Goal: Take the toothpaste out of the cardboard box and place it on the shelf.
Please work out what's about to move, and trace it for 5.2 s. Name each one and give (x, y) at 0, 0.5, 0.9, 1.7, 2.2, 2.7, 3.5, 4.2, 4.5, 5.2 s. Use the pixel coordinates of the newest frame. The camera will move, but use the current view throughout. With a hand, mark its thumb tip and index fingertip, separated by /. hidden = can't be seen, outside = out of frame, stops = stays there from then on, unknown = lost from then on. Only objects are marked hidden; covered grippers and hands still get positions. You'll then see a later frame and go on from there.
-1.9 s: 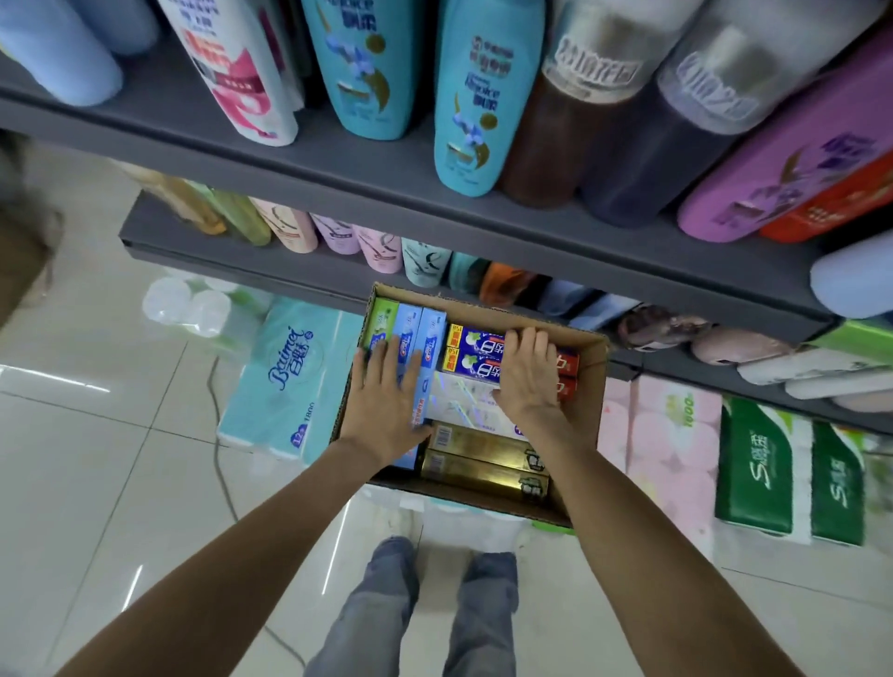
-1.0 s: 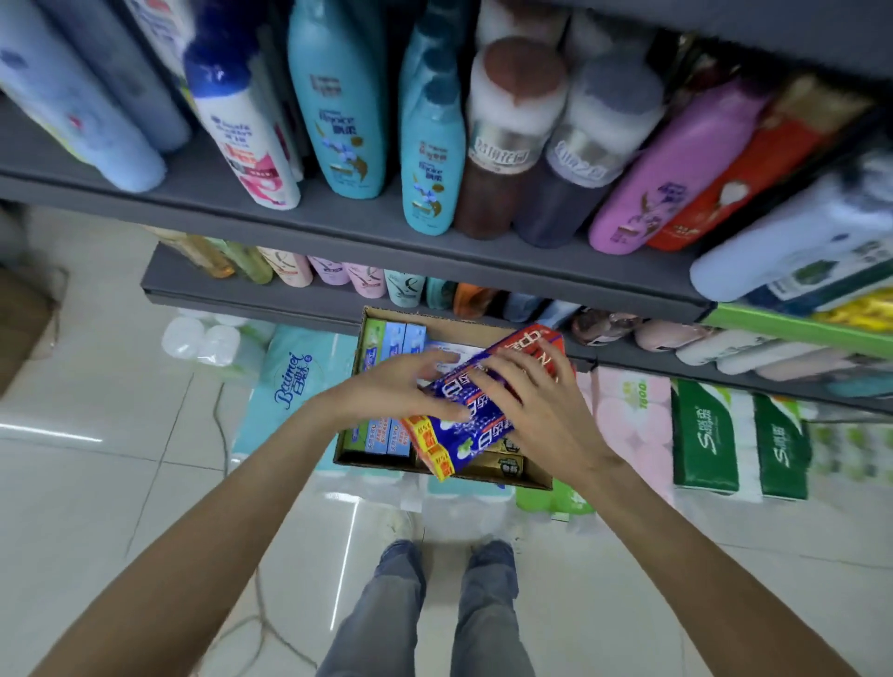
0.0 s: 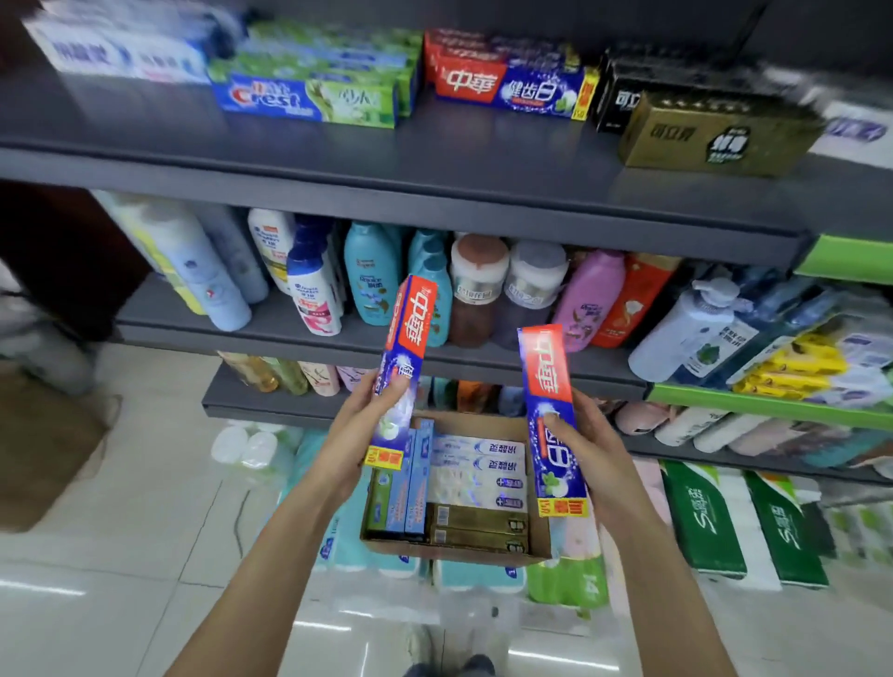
red and blue Zhonghua toothpaste box: (400, 371) (374, 233) (323, 77) (489, 52) (514, 98) stops
red and blue Zhonghua toothpaste box: (553, 420) (568, 184) (497, 78) (478, 53) stops
light blue Crest toothpaste box: (399, 482) (399, 482) (399, 482) (399, 482) (399, 482) (399, 482) (399, 482) (401, 443) (354, 426) (304, 392)
light blue Crest toothpaste box: (419, 477) (419, 477) (419, 477) (419, 477) (419, 477) (419, 477) (425, 464) (437, 448) (455, 443) (395, 364)
left hand: (421, 389)/(405, 368) (395, 247)/(358, 217) (338, 107)/(324, 77) (396, 103)/(388, 65) (383, 92)/(390, 76) (407, 412)/(418, 397) (381, 494)/(373, 452) (414, 433)/(416, 423) (382, 404)/(386, 419) (335, 367)/(338, 375)
right hand: (543, 418)/(550, 395) (559, 200)/(574, 130) (491, 100)/(495, 46) (522, 42)/(500, 1) (488, 103)/(486, 92) (468, 422)/(465, 416) (394, 479)/(435, 429) (430, 455)/(451, 426) (448, 451)/(461, 425) (388, 410)/(414, 354)

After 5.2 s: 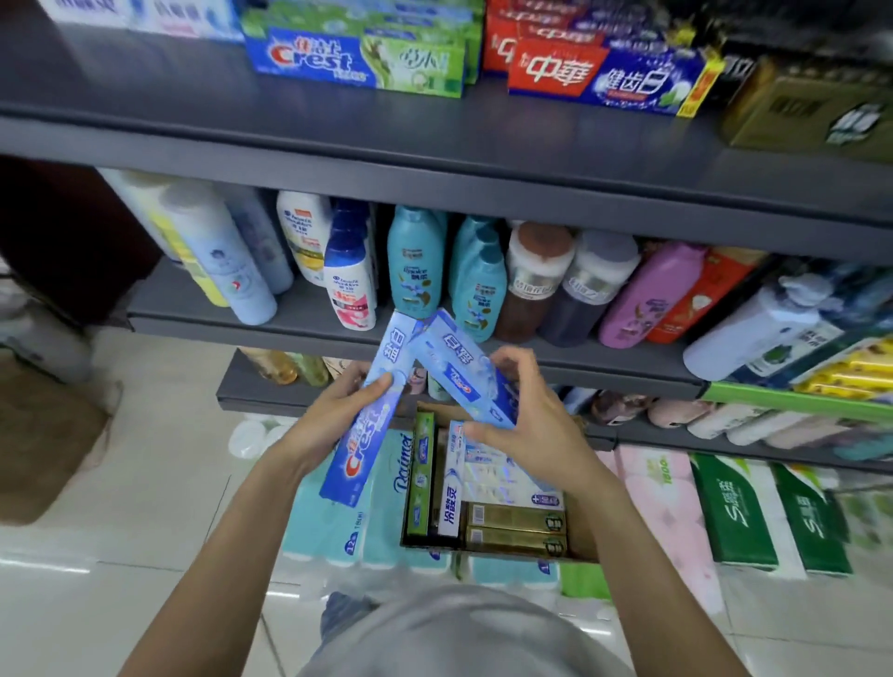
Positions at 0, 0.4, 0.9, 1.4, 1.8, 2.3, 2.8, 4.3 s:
light blue Crest toothpaste box: (371, 409) (249, 336) (247, 50) (325, 37) stops
light blue Crest toothpaste box: (472, 377) (409, 191) (474, 20) (509, 20) (451, 23) (359, 105) (360, 95) (360, 95)
left hand: (393, 374)/(391, 380) (293, 300)/(300, 294) (307, 56)/(300, 16) outside (370, 96)/outside (276, 95)/(293, 40) (400, 236)/(411, 231) (417, 486)/(410, 441)
right hand: (458, 425)/(487, 363) (404, 243)/(406, 153) (452, 43)/(503, 10) outside outside (467, 104)/(496, 87) (460, 250)/(458, 232) (416, 468)/(429, 464)

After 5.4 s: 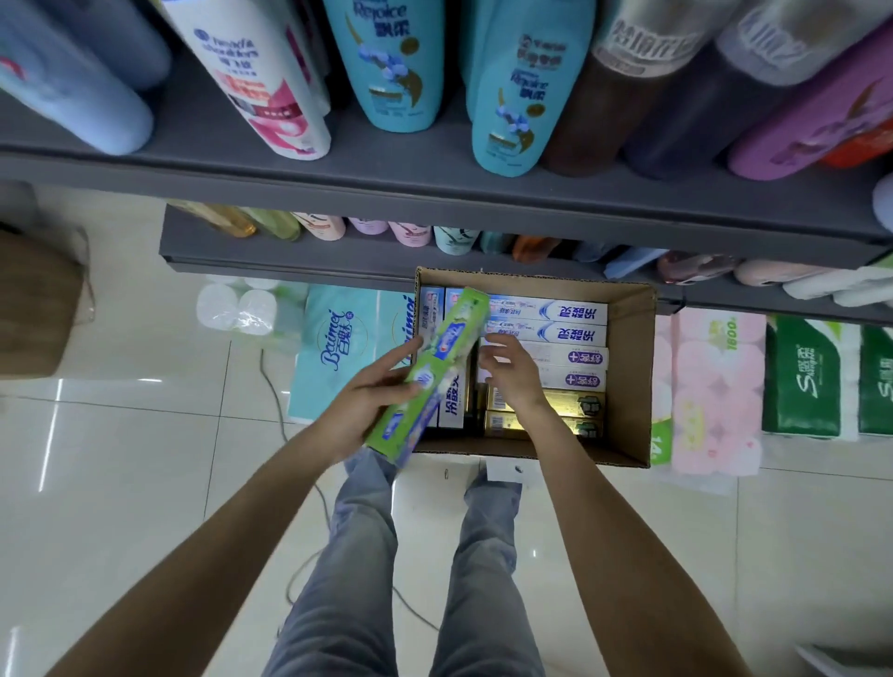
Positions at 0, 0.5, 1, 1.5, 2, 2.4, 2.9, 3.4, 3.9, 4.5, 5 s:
green and blue Crest toothpaste box: (428, 375) (356, 350) (332, 346) (215, 360) (133, 563) hidden hidden hidden hidden hidden hidden
white and blue Lengsuanling toothpaste box: (453, 384) (438, 359) (463, 394) (311, 433) (393, 586) hidden hidden hidden hidden hidden hidden
left hand: (428, 390)/(429, 337) (349, 343)/(366, 334) (322, 322)/(362, 346) (300, 442)/(279, 310) (230, 663)/(232, 428) unknown
right hand: (479, 354)/(482, 340) (444, 365)/(474, 329) (498, 373)/(521, 345) (390, 320)/(594, 283) (508, 323)/(551, 212) unknown

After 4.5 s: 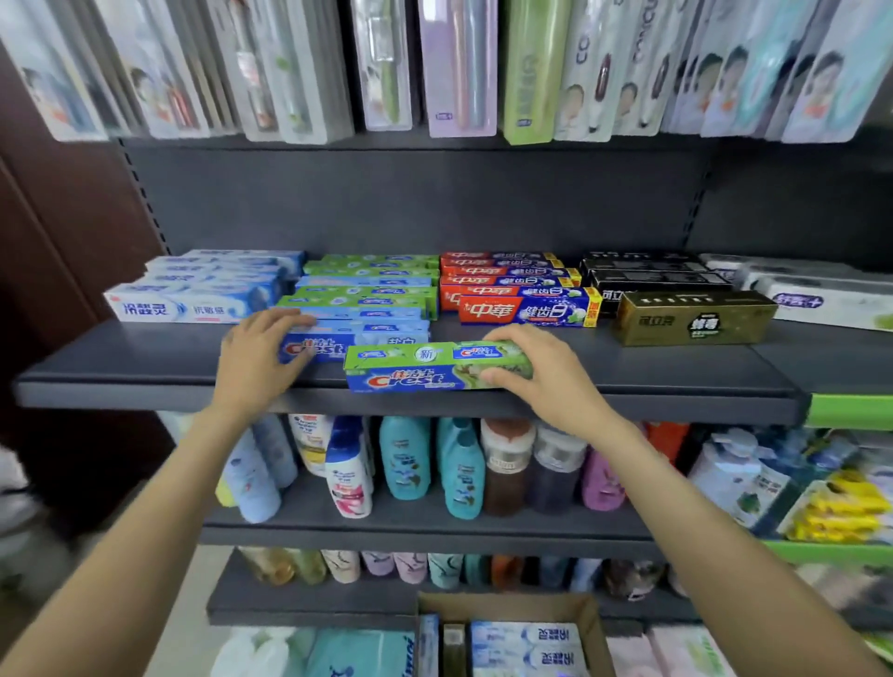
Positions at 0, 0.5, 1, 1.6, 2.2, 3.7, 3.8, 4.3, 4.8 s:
green and blue Crest toothpaste box: (437, 366) (345, 353) stops
white and blue Lengsuanling toothpaste box: (428, 646) (428, 646) (428, 646) (428, 646) outside (153, 329) (151, 291) (192, 228) (132, 224)
left hand: (310, 352)/(310, 326) (258, 324)/(268, 313) (358, 475)/(372, 469) outside/(410, 674) outside/(408, 673) (118, 293)/(116, 280) (110, 255)/(108, 234) (172, 296)/(180, 276) (196, 277)/(216, 275)
right hand: (479, 369)/(482, 344) (384, 356)/(398, 328) (459, 495)/(447, 480) outside/(460, 668) outside/(437, 663) (231, 342)/(239, 324) (217, 310)/(226, 281) (264, 233)/(259, 219) (256, 280)/(245, 274)

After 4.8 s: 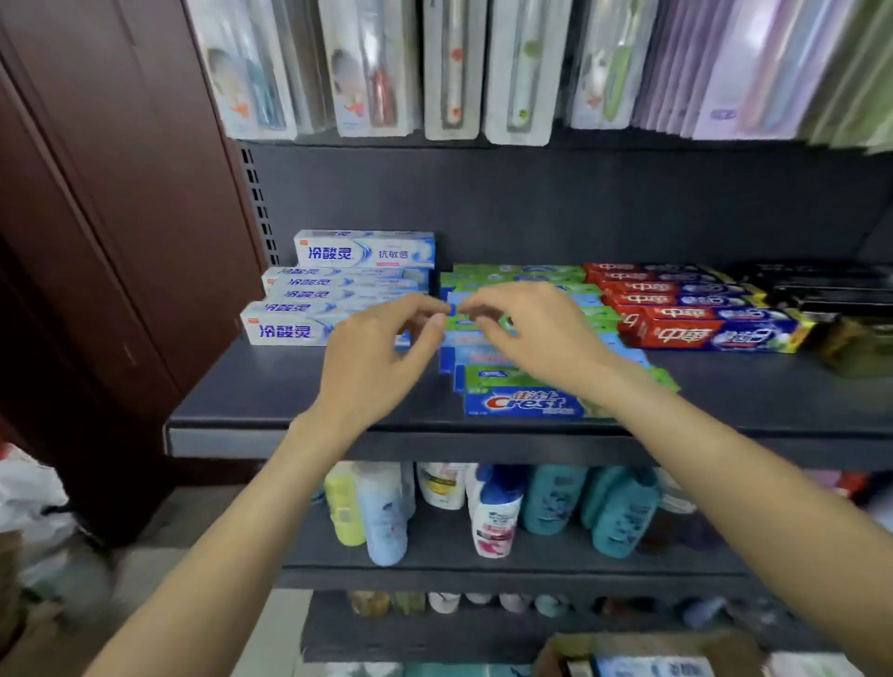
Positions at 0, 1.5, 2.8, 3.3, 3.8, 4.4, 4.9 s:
left hand: (441, 316)/(448, 311) outside outside outside outside outside outside
right hand: (480, 314)/(459, 305) outside outside outside outside outside outside

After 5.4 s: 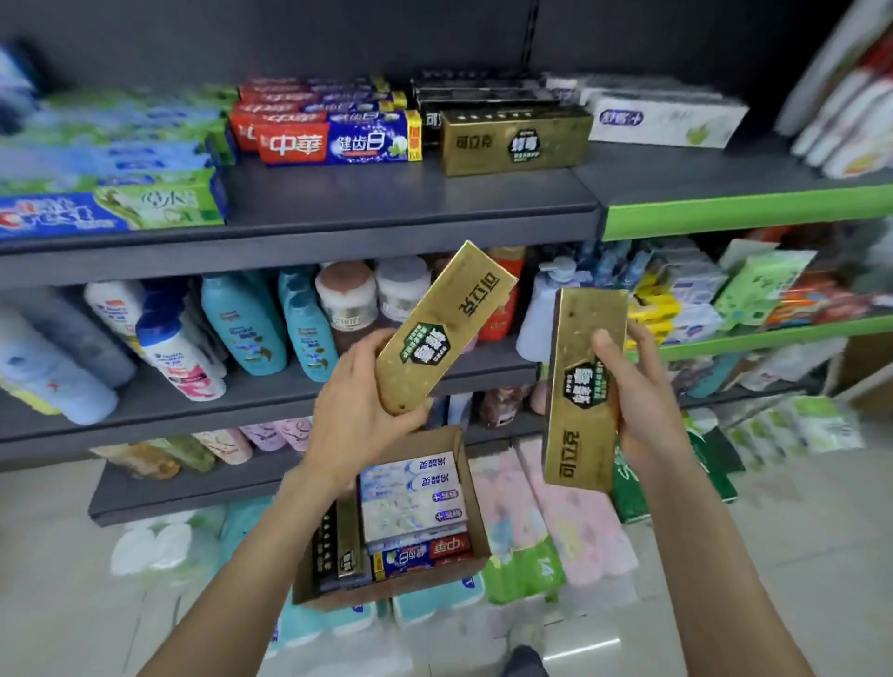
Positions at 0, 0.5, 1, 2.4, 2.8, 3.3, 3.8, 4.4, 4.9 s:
gold toothpaste box: (586, 388) (659, 142) (532, 142) (549, 111) hidden hidden hidden hidden hidden
gold toothpaste box: (444, 328) (488, 172) (421, 141) (566, 145) hidden hidden hidden hidden hidden
gold toothpaste box: (349, 533) (349, 533) (349, 533) (349, 533) (349, 533) (349, 533) (349, 533) (369, 485) (408, 425)
black toothpaste box: (326, 540) (326, 540) (326, 540) (326, 540) (326, 540) (326, 540) (326, 540) (334, 472) (363, 439)
left hand: (433, 403)/(394, 334) (523, 241)/(450, 197) (446, 177)/(402, 171) (438, 313)/(438, 316) (355, 518)/(349, 498) (370, 524)/(335, 480) (382, 537)/(348, 486) (367, 492)/(331, 461) (388, 440)/(366, 410)
right hand: (596, 333)/(606, 313) (708, 116)/(730, 78) (597, 146)/(611, 110) (489, 358)/(474, 363) (422, 496)/(404, 476) (402, 524)/(383, 481) (417, 522)/(393, 482) (347, 484)/(377, 463) (392, 457)/(430, 393)

